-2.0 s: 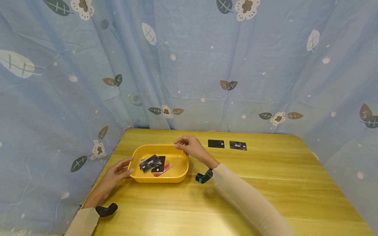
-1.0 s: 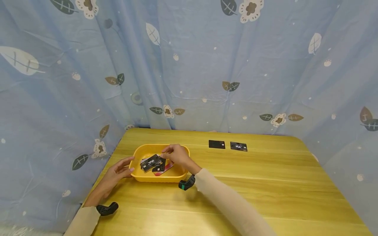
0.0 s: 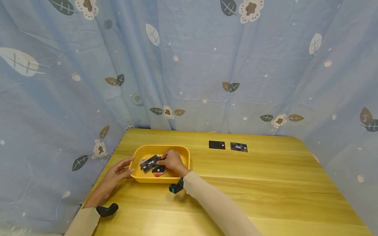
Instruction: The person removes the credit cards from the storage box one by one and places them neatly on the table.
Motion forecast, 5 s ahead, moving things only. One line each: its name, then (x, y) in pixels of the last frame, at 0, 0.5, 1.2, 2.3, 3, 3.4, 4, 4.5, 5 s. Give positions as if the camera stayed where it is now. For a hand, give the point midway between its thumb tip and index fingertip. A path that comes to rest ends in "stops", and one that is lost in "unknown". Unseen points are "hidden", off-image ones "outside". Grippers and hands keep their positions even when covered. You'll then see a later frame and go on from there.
black VIP card: (151, 163) (150, 163) (150, 164) (153, 156) (163, 148) (173, 147) (190, 146) (204, 147) (215, 151)
right hand: (157, 162) (156, 162) (156, 165) (159, 153) (170, 145) (180, 145) (198, 145) (212, 148) (222, 152)

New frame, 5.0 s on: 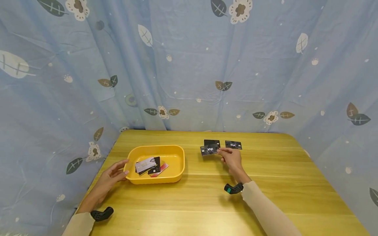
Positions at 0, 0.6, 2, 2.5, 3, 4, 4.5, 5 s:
right hand: (216, 150) (222, 154) (219, 156) (217, 153) (210, 150) (189, 146) (174, 149) (163, 153)

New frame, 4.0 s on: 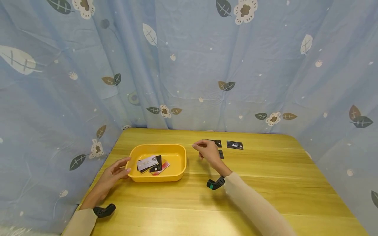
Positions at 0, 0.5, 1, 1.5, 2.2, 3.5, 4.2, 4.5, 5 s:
right hand: (191, 146) (176, 148) (165, 151) (157, 157) (154, 160) (152, 160) (152, 162) (152, 161) (152, 157)

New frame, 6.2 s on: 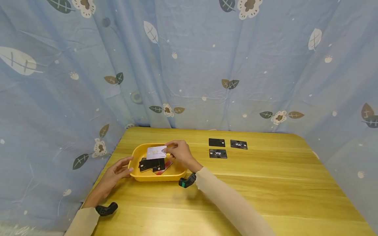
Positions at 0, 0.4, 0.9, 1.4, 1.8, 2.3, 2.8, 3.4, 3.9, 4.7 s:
pale lavender card: (157, 153) (167, 149) (182, 148) (197, 148) (208, 150) (223, 150) (236, 154) (240, 156) stops
right hand: (163, 148) (174, 145) (190, 144) (205, 144) (215, 146) (231, 148) (243, 152) stops

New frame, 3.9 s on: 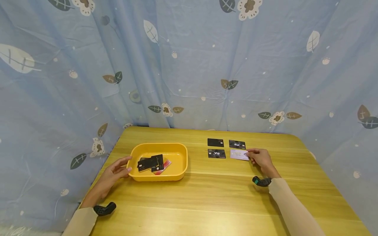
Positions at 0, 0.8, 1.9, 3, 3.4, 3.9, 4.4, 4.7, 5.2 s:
right hand: (246, 152) (243, 154) (237, 147) (209, 147) (197, 145) (180, 145) (165, 149) (158, 152) (153, 156)

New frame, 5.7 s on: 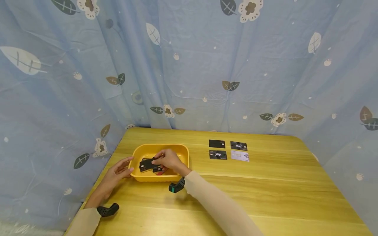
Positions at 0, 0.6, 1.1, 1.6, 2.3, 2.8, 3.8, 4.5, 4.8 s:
plain black chip card: (149, 165) (149, 164) (150, 163) (149, 165) (149, 166) (149, 163) (151, 160) (158, 154) (163, 153)
right hand: (151, 161) (151, 162) (153, 161) (154, 162) (151, 164) (153, 161) (155, 154) (163, 149) (169, 148)

